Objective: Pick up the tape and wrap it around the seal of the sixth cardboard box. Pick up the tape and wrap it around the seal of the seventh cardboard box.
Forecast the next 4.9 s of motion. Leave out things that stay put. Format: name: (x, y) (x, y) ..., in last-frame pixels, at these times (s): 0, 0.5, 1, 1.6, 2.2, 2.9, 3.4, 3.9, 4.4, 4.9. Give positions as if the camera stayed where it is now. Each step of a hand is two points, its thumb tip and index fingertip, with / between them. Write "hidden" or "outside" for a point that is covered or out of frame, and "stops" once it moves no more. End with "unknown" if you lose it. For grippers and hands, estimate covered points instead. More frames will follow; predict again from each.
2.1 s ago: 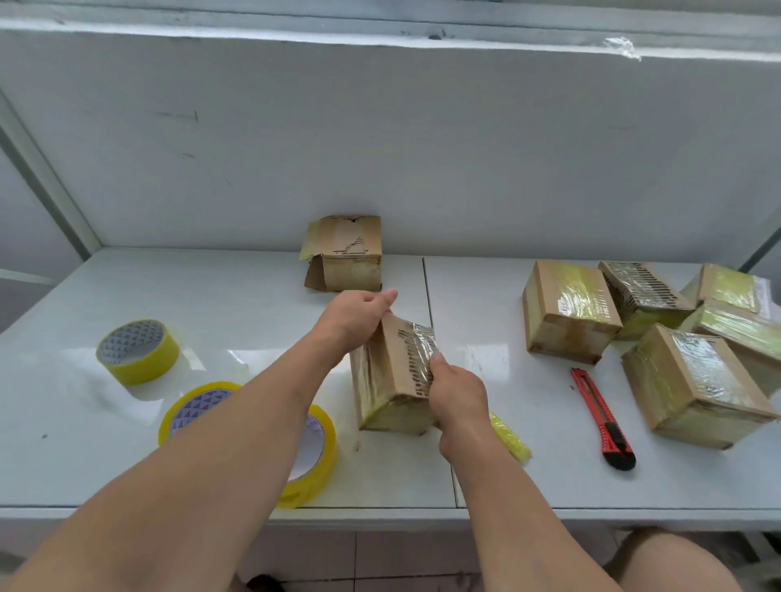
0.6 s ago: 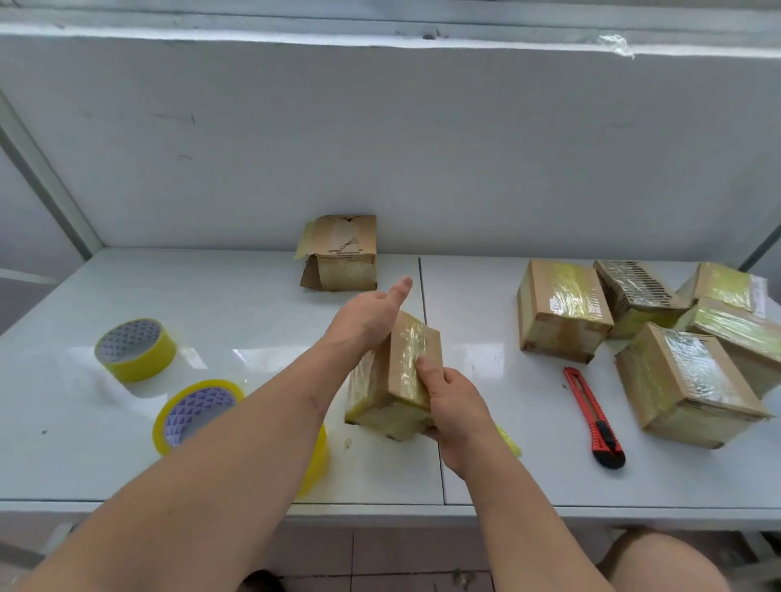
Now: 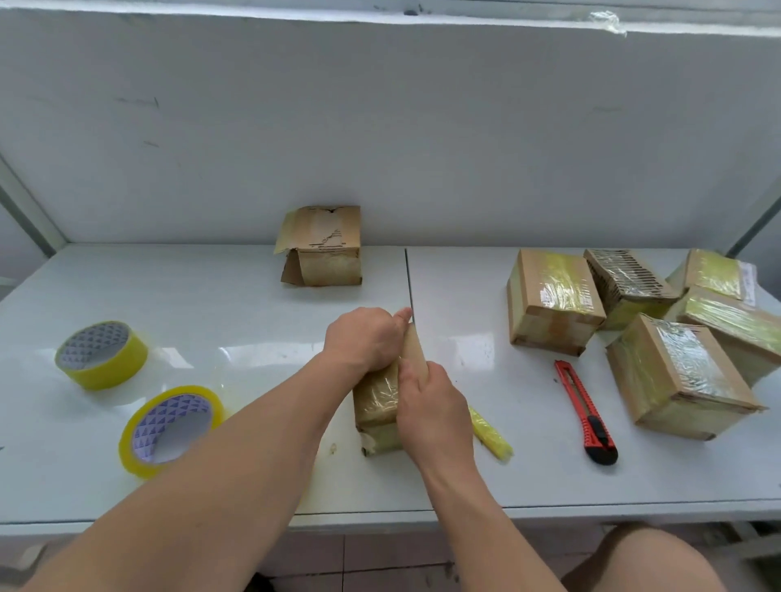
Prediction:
small taped cardboard box: (390, 393) (384, 391) (383, 382) (421, 348) (496, 313) (509, 316) stops
cardboard box with loose flaps: (321, 245) (321, 245) (321, 245) (321, 245) (321, 245) (321, 245) (323, 245) (337, 247) (366, 316) (392, 396)
left hand: (404, 304)/(384, 331) (382, 304)/(372, 333) (368, 301)/(372, 329) (383, 285)/(378, 288) (474, 315)/(456, 325) (356, 317)/(343, 327) (271, 277)/(266, 286) (304, 256)/(303, 245) (337, 295)/(340, 307) (352, 332)/(335, 323)
right hand: (412, 355)/(409, 378) (399, 361)/(412, 380) (388, 360)/(402, 345) (452, 336)/(450, 331) (533, 300)/(531, 302) (410, 287)/(414, 280) (348, 241)/(365, 248) (350, 233)/(369, 235) (397, 308)/(404, 303) (428, 361)/(448, 359)

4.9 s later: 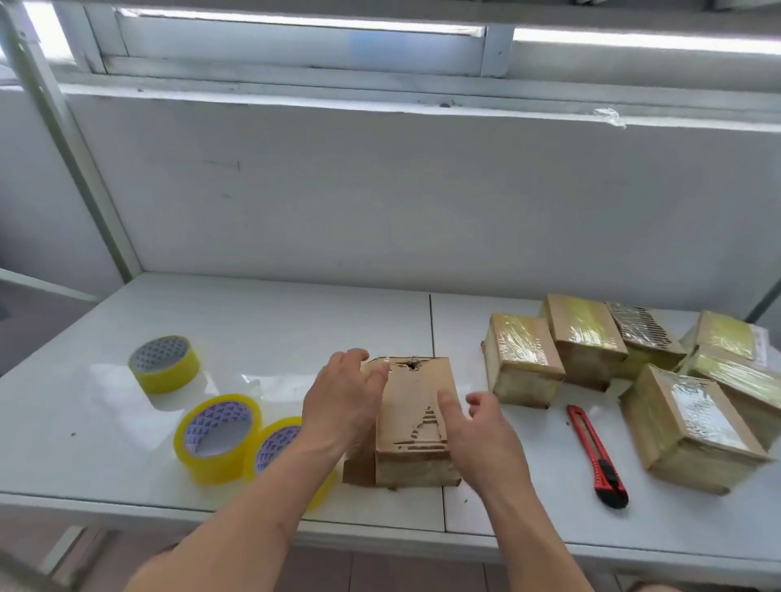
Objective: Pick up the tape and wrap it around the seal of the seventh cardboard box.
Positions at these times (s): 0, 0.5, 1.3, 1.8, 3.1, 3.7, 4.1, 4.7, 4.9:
cardboard box with loose flaps: (411, 420) (415, 429) (417, 434) (416, 433) (387, 433) (394, 431) stops
yellow tape roll: (289, 463) (289, 463) (289, 463) (289, 463) (292, 468) (365, 358) (421, 357) (428, 429) (429, 423)
left hand: (380, 356)/(365, 350) (409, 357)/(398, 364) (421, 379)/(395, 372) (426, 373)/(402, 374) (300, 428)/(317, 415) (344, 328)/(367, 322) (423, 300)/(422, 311) (415, 331)/(415, 341) (416, 350)/(412, 360)
right hand: (446, 385)/(464, 389) (417, 358)/(417, 360) (387, 356)/(401, 371) (388, 337)/(411, 373) (383, 349)/(393, 381) (369, 349)/(368, 360) (413, 322)/(411, 337) (408, 377)/(410, 397) (407, 368)/(411, 396)

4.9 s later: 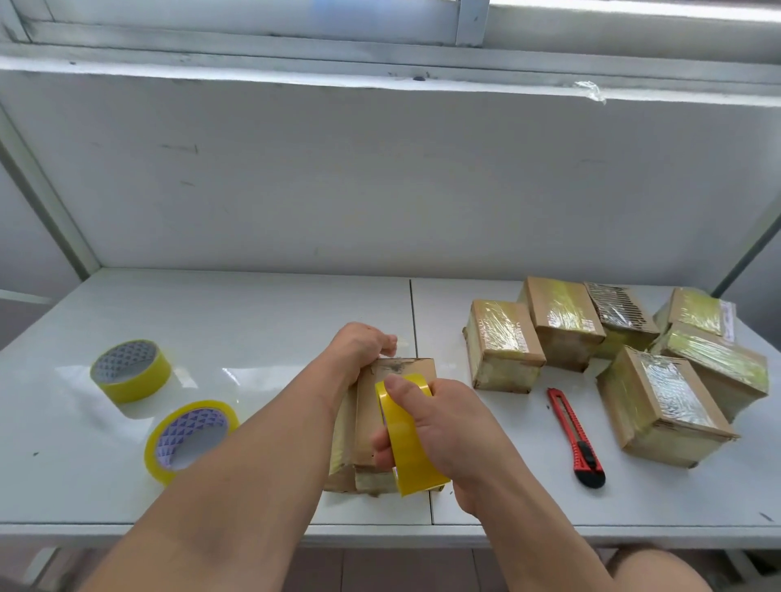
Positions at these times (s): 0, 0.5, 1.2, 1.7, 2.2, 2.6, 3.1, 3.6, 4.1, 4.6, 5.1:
cardboard box with loose flaps: (376, 426) (376, 424) (385, 423) (396, 428) (394, 436) (391, 400) (392, 396) (392, 374) stops
yellow tape roll: (411, 435) (410, 432) (411, 493) (406, 554) (410, 557) (406, 499) (409, 519) (402, 494) (408, 503) (417, 491) (415, 497)
left hand: (398, 343)/(394, 353) (387, 361)/(382, 364) (421, 352)/(413, 363) (440, 360)/(416, 356) (438, 368)/(414, 358) (452, 424)/(397, 343) (451, 418)/(411, 349) (444, 399)/(409, 331) (439, 362)/(403, 323) (405, 419)/(414, 444) (414, 433)/(412, 441)
right hand: (387, 374)/(393, 400) (388, 370)/(392, 398) (396, 435)/(393, 444) (393, 487)/(392, 504) (399, 509)/(398, 524) (393, 462)/(393, 472) (393, 481)/(393, 489) (388, 458)/(386, 469) (387, 459)/(388, 471) (444, 410)/(422, 453) (467, 437)/(469, 438)

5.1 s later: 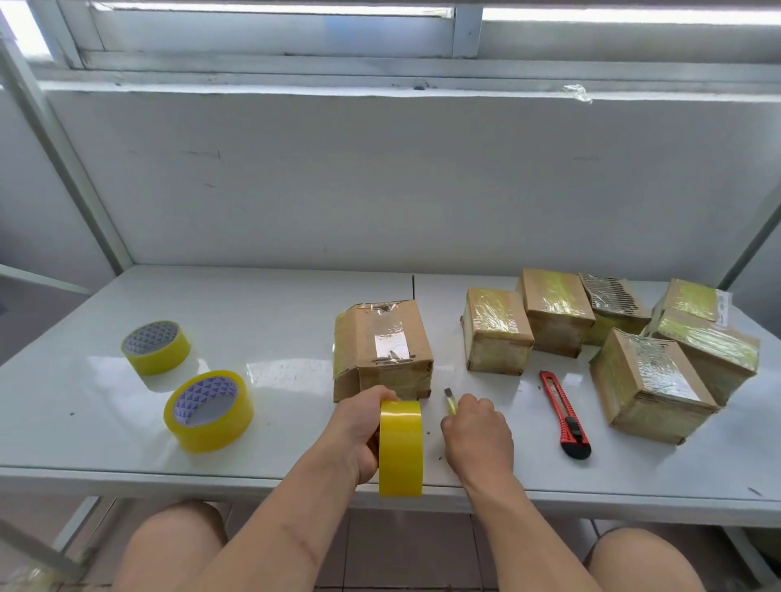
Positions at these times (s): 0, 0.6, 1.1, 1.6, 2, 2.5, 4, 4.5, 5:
cardboard box with loose flaps: (386, 352) (386, 352) (386, 352) (386, 352) (380, 353) (381, 351) (379, 338) stops
yellow tape roll: (400, 448) (401, 447) (404, 449) (397, 450) (387, 456) (376, 470) (389, 366) (393, 338) (394, 340)
yellow utility knife: (456, 411) (434, 369) (419, 392) (463, 391) stops
left hand: (404, 398)/(403, 407) (400, 399)/(404, 406) (402, 399)/(407, 403) (401, 397)/(401, 402) (394, 404)/(394, 406) (379, 406)/(385, 414) (388, 247)/(390, 252) (397, 299)/(393, 305) (384, 310)/(373, 311)
right hand: (457, 410)/(460, 412) (428, 364)/(423, 358) (429, 392)/(418, 388) (425, 350)/(421, 330) (386, 376)/(383, 350) (388, 387)/(388, 348) (377, 330)/(376, 346) (381, 296)/(385, 317) (381, 292)/(387, 315)

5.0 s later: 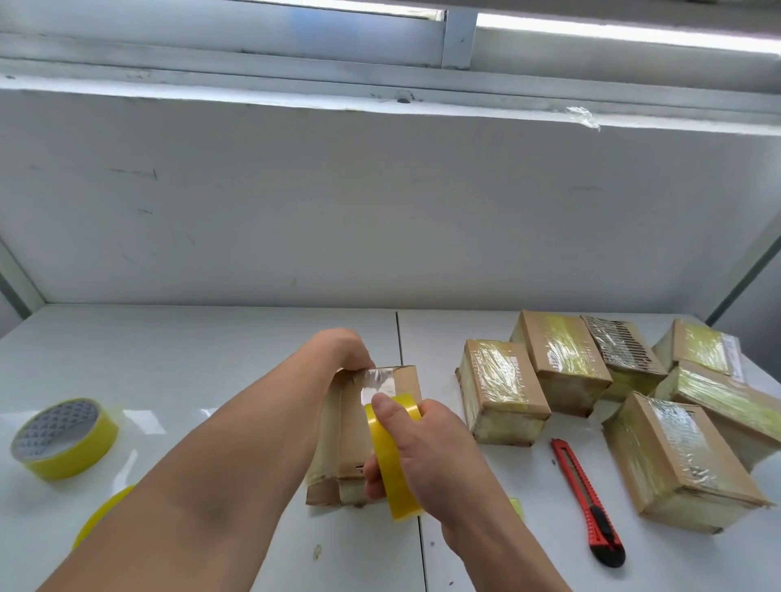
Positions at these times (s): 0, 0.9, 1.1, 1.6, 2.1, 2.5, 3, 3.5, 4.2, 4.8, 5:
cardboard box with loose flaps: (364, 430) (378, 449) (377, 454) (382, 449) (385, 451) (395, 479) (395, 472) (382, 442) (381, 420) (372, 423) (372, 405)
yellow tape roll: (398, 456) (387, 578) (383, 578) (388, 577) (394, 587) outside (400, 576) (396, 547) (388, 516) (389, 537) (384, 516)
left hand: (369, 369)/(355, 370) (421, 363)/(394, 352) (420, 376)/(401, 376) (442, 478)/(417, 386) (441, 457)/(418, 398) (451, 432)/(420, 424) (464, 412)/(400, 422) (429, 359)/(396, 345) (440, 404)/(387, 352) (411, 349)/(376, 360) (405, 335)/(372, 352)
right hand: (378, 387)/(385, 414) (376, 529)/(378, 546) (373, 538)/(375, 548) (378, 527)/(377, 544) (385, 529)/(381, 548) (387, 541)/(387, 565) (383, 532)/(383, 544) (380, 499)/(377, 516) (375, 476)/(370, 486) (376, 490)/(375, 513) (370, 478)/(371, 496)

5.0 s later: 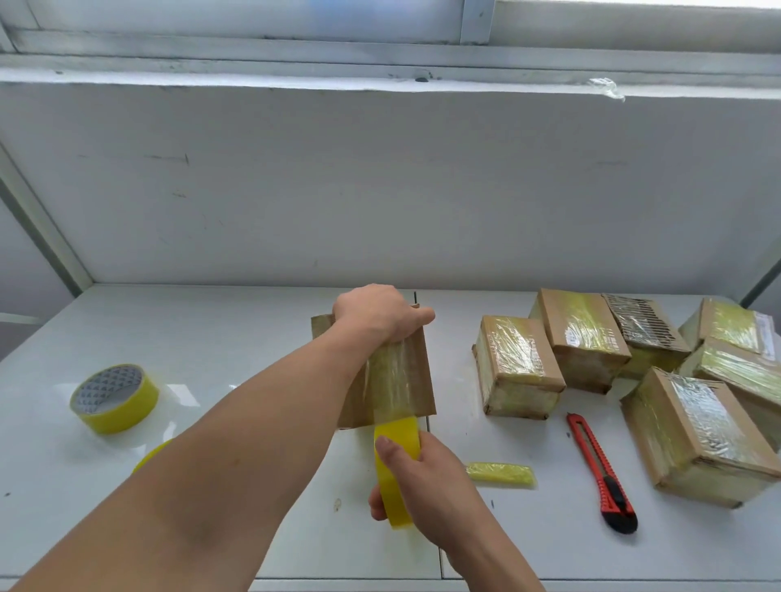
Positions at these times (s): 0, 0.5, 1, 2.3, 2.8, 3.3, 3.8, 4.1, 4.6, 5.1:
cardboard box with loose flaps: (387, 366) (377, 344) (382, 347) (388, 371) (379, 375) (383, 382) (381, 403) (386, 377) (374, 373) (374, 369)
yellow tape roll: (398, 471) (387, 429) (383, 412) (384, 479) (383, 490) (386, 502) (385, 519) (387, 471) (384, 432) (384, 452)
left hand: (421, 309)/(389, 325) (422, 288)/(375, 278) (427, 337)/(380, 301) (429, 353)/(388, 328) (439, 372)/(374, 337) (438, 381)/(393, 367) (439, 373)/(386, 378) (442, 323)/(378, 352) (425, 316)/(393, 308) (436, 338)/(384, 312)
right hand: (385, 436)/(386, 453) (375, 400)/(384, 404) (371, 382)/(370, 399) (377, 447)/(378, 457) (371, 455)/(375, 458) (378, 469)/(380, 479) (369, 465)/(373, 484) (371, 426)/(378, 451) (370, 396)/(373, 409) (374, 415)/(371, 425)

